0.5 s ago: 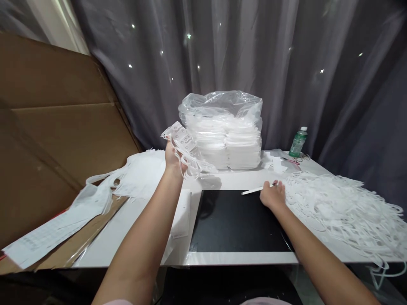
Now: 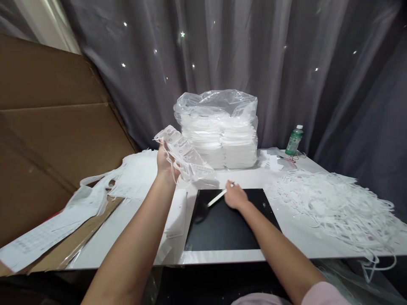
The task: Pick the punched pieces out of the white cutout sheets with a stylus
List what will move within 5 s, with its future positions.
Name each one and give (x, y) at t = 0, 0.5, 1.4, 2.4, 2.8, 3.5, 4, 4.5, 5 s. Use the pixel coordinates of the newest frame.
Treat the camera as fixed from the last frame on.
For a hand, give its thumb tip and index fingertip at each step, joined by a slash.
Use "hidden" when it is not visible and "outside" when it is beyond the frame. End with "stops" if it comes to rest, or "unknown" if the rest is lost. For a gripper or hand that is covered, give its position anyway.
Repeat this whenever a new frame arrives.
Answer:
white stylus: (219, 196) (198, 245) (268, 225) (251, 181) (269, 172) (246, 205) (221, 195) (228, 199) (252, 179)
white cutout sheet: (184, 158) (188, 157) (203, 158) (223, 158) (227, 199) (252, 235) (237, 235) (244, 235) (249, 238)
left hand: (164, 139)/(177, 136) (168, 137)/(182, 134) (189, 139)/(200, 138) (203, 131)/(222, 125) (192, 181)/(195, 172) unknown
right hand: (218, 195)/(219, 186) (202, 228)/(200, 212) (269, 218)/(267, 204) (246, 182)/(239, 188) (252, 187)/(261, 181) (245, 206)/(246, 199) (208, 197)/(220, 193) (229, 199)/(232, 193) (224, 199)/(229, 192)

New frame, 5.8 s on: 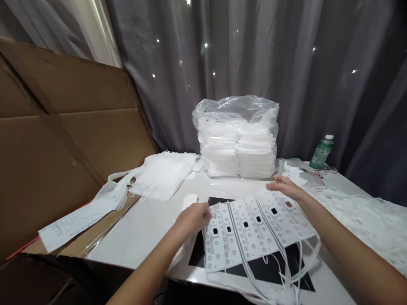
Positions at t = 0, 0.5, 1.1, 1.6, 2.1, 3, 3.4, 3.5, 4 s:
white stylus: (280, 170) (235, 188) (233, 196) (231, 196) (231, 196) (235, 210) (233, 210) (232, 211) (230, 218)
white cutout sheet: (254, 230) (240, 231) (242, 227) (243, 229) (241, 224) (259, 222) (259, 220) stops
white punched piece: hidden hidden hidden hidden (221, 239) (205, 190) (201, 189) (204, 190) (205, 209)
left hand: (210, 214)/(206, 218) (207, 208)/(208, 206) (210, 210)/(211, 211) (212, 208)/(213, 212) (203, 202)/(202, 207) (196, 167)/(196, 167) (184, 171)/(187, 171) (190, 172)/(194, 174) (216, 191)/(216, 195)
right hand: (265, 183)/(277, 180) (220, 187)/(219, 194) (219, 198)/(223, 207) (218, 199)/(222, 207) (218, 199)/(223, 207) (219, 199)/(219, 206) (215, 203)/(224, 203) stops

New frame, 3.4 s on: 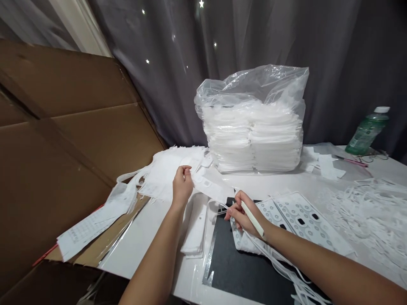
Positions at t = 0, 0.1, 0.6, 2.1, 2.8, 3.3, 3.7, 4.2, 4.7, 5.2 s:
white stylus: (251, 216) (250, 217) (248, 227) (248, 222) (267, 193) (268, 192) (267, 195) (263, 200) stops
white cutout sheet: (286, 230) (286, 230) (289, 229) (278, 245) (279, 249) (279, 244) (280, 246) (290, 243) (293, 247) (291, 247)
white punched piece: (211, 185) (215, 186) (217, 208) (198, 225) (198, 225) (198, 225) (198, 225) (198, 225) (198, 225) hidden
white punched piece: hidden hidden hidden hidden (249, 247) (249, 247) (249, 247) (228, 202) (125, 217) (196, 224)
left hand: (189, 170)/(193, 168) (196, 170)/(201, 171) (228, 195)/(229, 198) (194, 208)/(203, 206) (230, 207)/(231, 206) (240, 207)/(240, 206) (243, 205)/(242, 208) (204, 172)/(196, 176) (122, 175)/(129, 176) (205, 193)/(207, 192)
right hand: (228, 207)/(239, 206) (229, 206)/(240, 205) (229, 209)/(243, 207) (232, 204)/(238, 208) (244, 197)/(242, 200) (251, 203)/(247, 203) (251, 204)/(247, 204) stops

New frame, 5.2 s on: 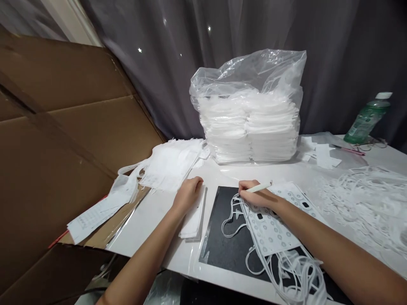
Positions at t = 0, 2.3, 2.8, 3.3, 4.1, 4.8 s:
white stylus: (257, 188) (270, 193) (273, 193) (275, 186) (275, 177) (273, 180)
white cutout sheet: (280, 230) (288, 238) (288, 236) (291, 236) (268, 230) (261, 230)
white punched piece: hidden (130, 267) (200, 214) (197, 207) stops
left hand: (200, 183)/(203, 183) (154, 178)/(149, 177) (207, 195)/(193, 186) (200, 215)/(196, 198) (229, 245)/(224, 255) (244, 190)/(247, 190)
right hand: (242, 193)/(243, 195) (251, 183)/(258, 193) (251, 183)/(260, 193) (245, 180)/(243, 191) (252, 171)/(255, 182) (254, 179)/(260, 186)

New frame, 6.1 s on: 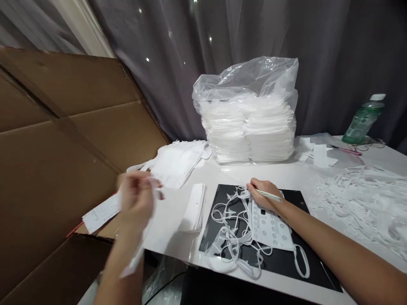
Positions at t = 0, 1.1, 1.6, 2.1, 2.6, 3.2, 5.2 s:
white stylus: (266, 195) (288, 179) (286, 180) (284, 184) (290, 189) (304, 166) (294, 172)
white cutout sheet: (258, 230) (257, 228) (257, 226) (251, 222) (244, 225) (247, 230) (241, 220)
white punched piece: (143, 229) (201, 195) (201, 195) (201, 195) (201, 195) hidden hidden
white punched piece: hidden (260, 214) (260, 215) (253, 197) (171, 210) (192, 202) (192, 202)
left hand: (168, 179)/(166, 180) (264, 185)/(262, 184) (266, 185)/(264, 182) (241, 179)/(244, 183) (185, 174)/(185, 168) (266, 190)/(268, 187) unknown
right hand: (249, 184)/(254, 191) (268, 173)/(275, 182) (267, 174)/(275, 183) (268, 177)/(276, 185) (268, 179)/(276, 188) (286, 164)/(290, 176) (279, 173)/(285, 184)

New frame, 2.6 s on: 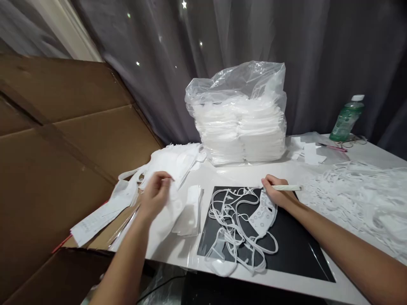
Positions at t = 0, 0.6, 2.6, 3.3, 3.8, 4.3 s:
white stylus: (284, 188) (296, 165) (287, 171) (281, 224) outside (406, 179)
white cutout sheet: (242, 227) (245, 231) (239, 222) (233, 221) outside hidden
white punched piece: (167, 216) (188, 207) (188, 207) hidden hidden hidden
white punched piece: (263, 214) (264, 208) hidden (181, 216) stops
left hand: (180, 178)/(180, 173) (261, 191)/(263, 187) unknown
right hand: (263, 180)/(271, 188) (279, 164)/(283, 175) (273, 173)/(279, 183) (257, 201)/(257, 207) outside (376, 142)/(383, 154)

